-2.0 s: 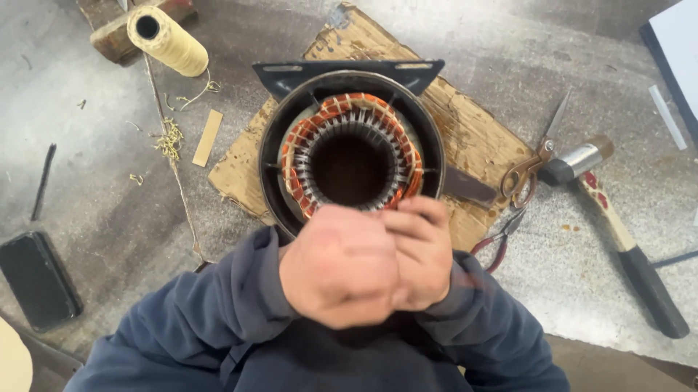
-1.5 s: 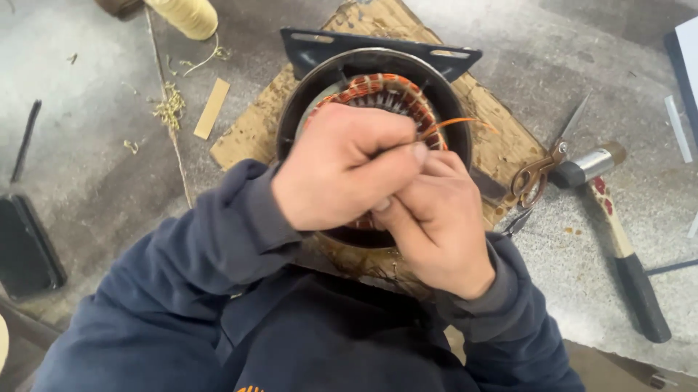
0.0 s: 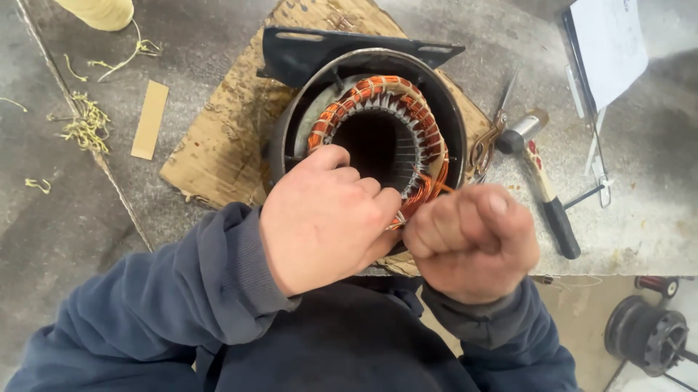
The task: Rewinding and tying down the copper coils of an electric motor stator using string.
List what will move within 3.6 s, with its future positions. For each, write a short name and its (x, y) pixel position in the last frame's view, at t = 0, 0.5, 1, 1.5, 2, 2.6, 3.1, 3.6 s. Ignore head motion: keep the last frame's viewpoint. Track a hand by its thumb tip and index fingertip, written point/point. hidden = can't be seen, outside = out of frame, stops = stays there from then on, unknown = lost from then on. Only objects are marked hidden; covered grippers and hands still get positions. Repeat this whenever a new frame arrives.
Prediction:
copper wire lacing needle: (443, 187) (461, 155) (468, 220) (496, 136) hidden hidden hidden hidden
cream lacing string: (399, 223) (403, 228) (406, 233) (410, 232) (414, 230) (415, 232) (415, 233) hidden
left hand: (390, 236)/(368, 219) (389, 242)/(375, 222) (395, 239)/(374, 219) (395, 233)/(378, 217) (397, 237)/(386, 213) (397, 238)/(382, 220) (392, 232)/(385, 228) (415, 241)/(412, 222)
right hand: (496, 195)/(488, 242) (518, 172)/(496, 229) (519, 248)/(493, 286) (538, 157)/(512, 216) (554, 266)/(512, 301) (566, 163)/(535, 220) (539, 256)/(505, 298) (498, 274)/(451, 224)

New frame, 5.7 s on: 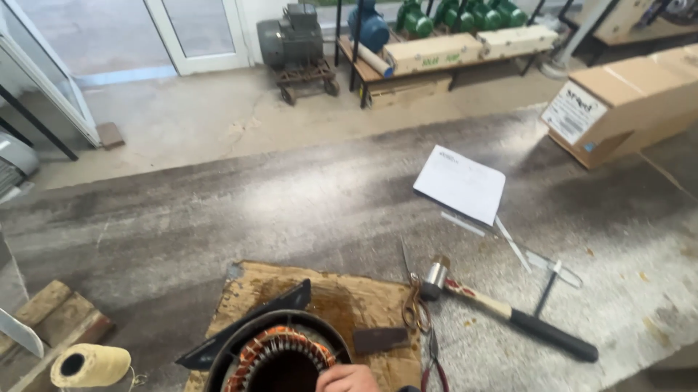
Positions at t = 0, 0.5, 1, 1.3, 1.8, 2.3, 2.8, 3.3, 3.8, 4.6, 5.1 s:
right hand: (333, 381)/(327, 387) (326, 388)/outside outside outside outside outside outside outside outside outside outside

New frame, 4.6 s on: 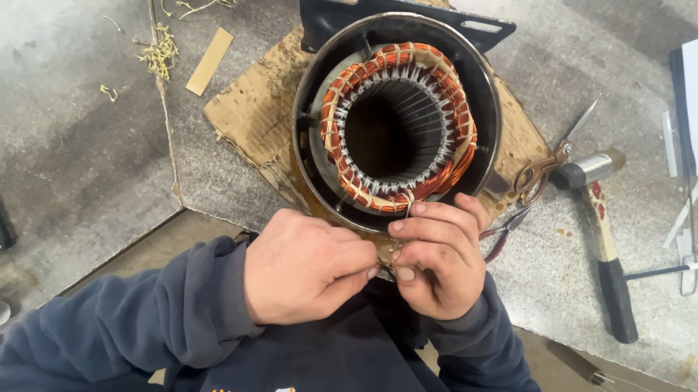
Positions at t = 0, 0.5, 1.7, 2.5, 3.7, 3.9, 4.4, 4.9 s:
copper wire lacing needle: (405, 286) (414, 260) hidden hidden (453, 210) (453, 208) (452, 212) (452, 216)
cream lacing string: (408, 208) (419, 215) (451, 203) hidden hidden hidden hidden hidden
left hand: (369, 276)/(357, 271) (388, 272)/(382, 264) (459, 225)/(473, 190) (457, 211)/(465, 194) (444, 213)/(454, 200) (443, 213)/(448, 199) (426, 216)/(438, 208) (430, 219)/(440, 212)
right hand: (394, 257)/(403, 255) (426, 256)/(435, 254) (457, 214)/(463, 203) (459, 210)/(463, 201) (454, 210)/(471, 208) (456, 203)/(470, 209) (444, 217)/(464, 224) (434, 223)/(453, 219)

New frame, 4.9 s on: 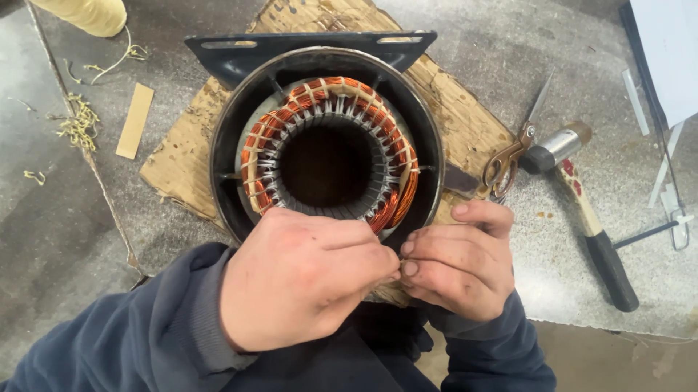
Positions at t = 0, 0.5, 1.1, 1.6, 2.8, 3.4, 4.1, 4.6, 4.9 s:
copper wire lacing needle: (407, 267) (408, 270) hidden hidden hidden (342, 355) (348, 325) (360, 301) (360, 304)
cream lacing string: hidden (399, 269) (365, 234) (366, 238) (363, 263) (373, 256) (375, 261) (371, 263) (368, 263)
left hand: (382, 278)/(390, 272) (380, 283)/(397, 275) (395, 282)/(398, 278) (398, 291)/(396, 283) (358, 312)/(360, 297) (356, 329)/(359, 312) (320, 354)/(323, 343) (354, 325)/(351, 309) (354, 323)/(354, 307)
right hand: (394, 271)/(412, 266) (407, 264)/(425, 255) (401, 271)/(416, 263) (398, 277)/(415, 271) (378, 299)/(376, 285) (381, 291)/(380, 282) (382, 292)/(380, 286) (367, 307)/(367, 298) (368, 306)/(370, 300)

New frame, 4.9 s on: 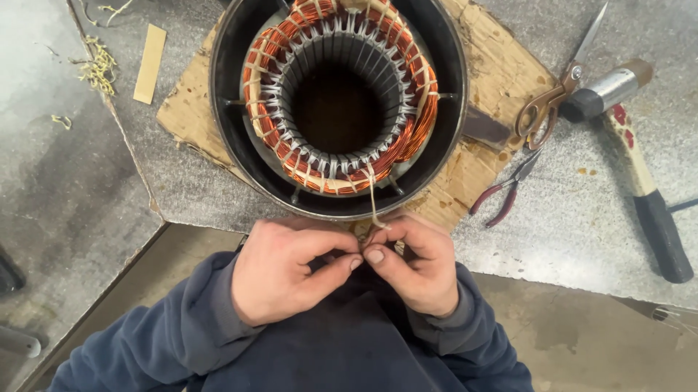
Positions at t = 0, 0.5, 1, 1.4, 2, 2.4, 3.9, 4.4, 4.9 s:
copper wire lacing needle: (363, 246) (359, 251) (372, 249) (371, 248) (370, 247) (358, 293) (367, 244) (368, 244) (358, 245)
left hand: (355, 263)/(356, 247) (340, 267)/(342, 252) (360, 273)/(366, 257) (359, 263)/(362, 253) (360, 272)/(358, 253) (348, 269)/(356, 253) (356, 266)/(371, 237) (362, 267)/(369, 239) (336, 246)/(341, 233)
right hand: (373, 250)/(375, 244) (383, 246)/(390, 242) (378, 244)/(380, 239) (376, 253)/(383, 241) (381, 253)/(386, 244) (364, 260)/(372, 238) (371, 255)/(382, 245) (375, 250)/(383, 235) (375, 246)/(380, 238)

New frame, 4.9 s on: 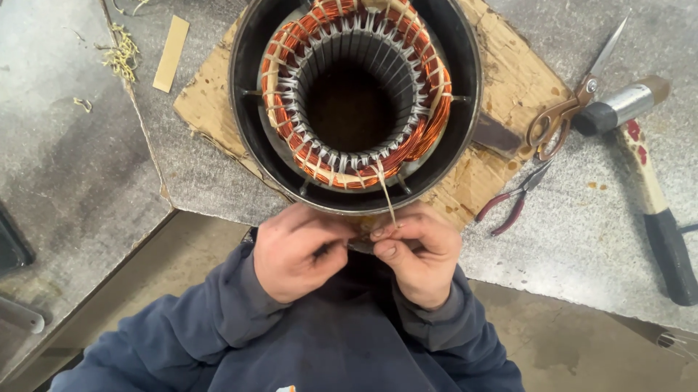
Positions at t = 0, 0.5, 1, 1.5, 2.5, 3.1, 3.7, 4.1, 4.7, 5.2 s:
copper wire lacing needle: (363, 242) (360, 251) (348, 264) (350, 253) hidden (346, 248) (398, 207) (391, 222) (370, 170) (386, 170)
cream lacing string: (388, 200) (386, 203) (380, 201) (369, 199) (387, 191) (405, 196) (408, 195) (412, 199) (400, 186) (416, 171)
left hand: (342, 242)/(348, 229) (345, 263)/(353, 250) (353, 243)/(363, 229) (345, 241)/(357, 229) (395, 242)/(426, 211) (382, 203)/(391, 187) (388, 194)/(403, 180) (384, 197)/(399, 182) (392, 192)/(403, 164) (399, 169)/(402, 152)
right hand: (380, 244)/(385, 237) (386, 239)/(388, 234) (406, 239)/(395, 226) (393, 240)/(387, 222) (411, 230)/(412, 221) (410, 221)/(402, 194) (425, 207)/(428, 188) (421, 197)/(434, 191) (435, 186)/(438, 178) (437, 183)/(433, 173)

